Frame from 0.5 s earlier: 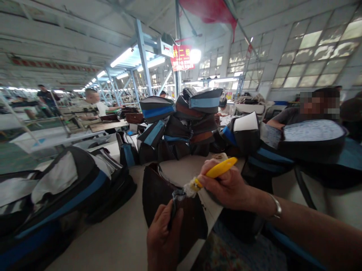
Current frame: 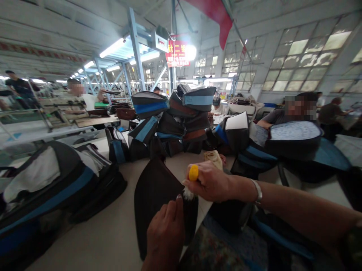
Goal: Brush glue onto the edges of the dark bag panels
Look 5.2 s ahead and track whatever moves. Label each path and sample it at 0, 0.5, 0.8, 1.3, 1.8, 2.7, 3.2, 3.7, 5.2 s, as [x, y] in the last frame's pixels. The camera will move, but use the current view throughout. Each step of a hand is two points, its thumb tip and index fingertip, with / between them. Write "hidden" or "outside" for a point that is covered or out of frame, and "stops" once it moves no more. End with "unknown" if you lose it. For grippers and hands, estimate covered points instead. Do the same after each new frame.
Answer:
yellow-handled glue brush: [192, 179] [191, 186] [211, 151] [172, 183] [185, 165] [184, 163] [228, 167] [223, 170] [179, 188]
dark pouch with blue stripe and white lining: [164, 202] [165, 201] [169, 201] [162, 222] [168, 215] [166, 214] [155, 200] [146, 188] [150, 212]
left hand: [176, 211]/[180, 200] [181, 214]/[186, 204] [158, 207]/[158, 199] [143, 237]/[138, 222] [149, 208]/[146, 196] [139, 212]/[134, 203] unknown
right hand: [187, 180]/[193, 182] [183, 187]/[189, 188] [203, 150]/[205, 154] [173, 173]/[176, 182] [175, 159]/[181, 166] [178, 163]/[181, 166] [223, 168]/[224, 170] [219, 172]/[220, 173] [170, 195]/[168, 195]

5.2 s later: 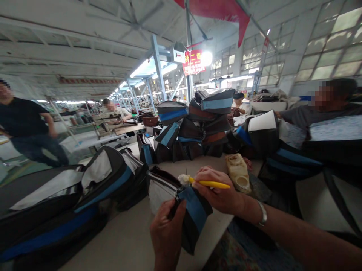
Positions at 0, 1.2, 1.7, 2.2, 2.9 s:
yellow-handled glue brush: [204, 183] [201, 207] [212, 192] [181, 198] [196, 197]
dark pouch with blue stripe and white lining: [178, 205] [177, 207] [179, 204] [176, 208] [158, 240]
left hand: [184, 202]/[181, 202] [188, 208]/[184, 208] [192, 221]/[195, 221] [191, 224]/[195, 225] outside
right hand: [196, 189]/[195, 189] [197, 206]/[196, 205] [200, 197]/[204, 200] [181, 204]/[187, 206] [188, 197]/[190, 200]

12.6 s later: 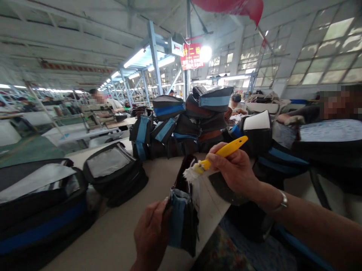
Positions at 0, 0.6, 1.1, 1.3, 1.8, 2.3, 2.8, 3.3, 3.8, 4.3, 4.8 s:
yellow-handled glue brush: [216, 157] [210, 189] [193, 189] [194, 200] [229, 177] [251, 180] [243, 199] [219, 199] [240, 193] [213, 189] [234, 175]
dark pouch with blue stripe and white lining: [183, 207] [176, 207] [185, 218] [186, 220] [174, 218] [157, 215] [179, 210] [183, 207] [184, 207] [185, 205] [184, 204]
left hand: [168, 210]/[167, 203] [168, 229]/[162, 224] [168, 210]/[166, 203] [167, 212]/[164, 205] [143, 208]/[143, 201] [176, 227]/[156, 217] [196, 215]/[193, 210] [195, 212]/[193, 208] [191, 211]/[189, 205] [195, 210]/[194, 205] [197, 212]/[198, 211]
right hand: [207, 158]/[208, 162] [209, 182]/[209, 184] [186, 196]/[185, 196] [184, 198]/[183, 199] [215, 178]/[214, 178] [243, 179]/[241, 179] [228, 199]/[230, 200] [217, 202]/[217, 204] [224, 201]/[226, 201] [209, 194]/[211, 197] [219, 181]/[221, 185]

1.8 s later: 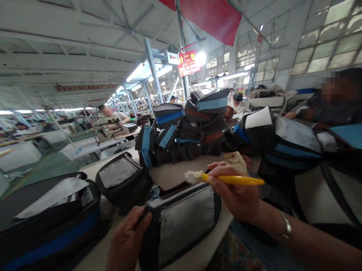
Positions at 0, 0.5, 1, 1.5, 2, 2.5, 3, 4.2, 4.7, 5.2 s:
yellow-handled glue brush: [224, 179] [250, 181] [240, 200] [217, 201] [237, 194] [210, 193] [228, 178] [239, 164] [218, 190] [198, 178]
dark pouch with blue stripe and white lining: [181, 222] [165, 220] [184, 214] [187, 211] [188, 211] [188, 209] [188, 208] [186, 199] [183, 201] [193, 207]
left hand: [151, 214]/[150, 207] [183, 231]/[164, 222] [200, 219]/[198, 214] [198, 216]/[197, 211] [195, 214]/[193, 209] [199, 213]/[198, 209] [201, 215]/[202, 214] [170, 203]/[165, 205] [182, 225]/[172, 217] [185, 205]/[186, 201]
right hand: [211, 181]/[210, 182] [242, 180]/[241, 180] [226, 201]/[227, 202] [215, 205]/[215, 206] [222, 203]/[223, 203] [206, 197]/[208, 200] [214, 184]/[217, 188] [231, 166]/[232, 170] [216, 187]/[216, 189] [190, 175]/[193, 180]

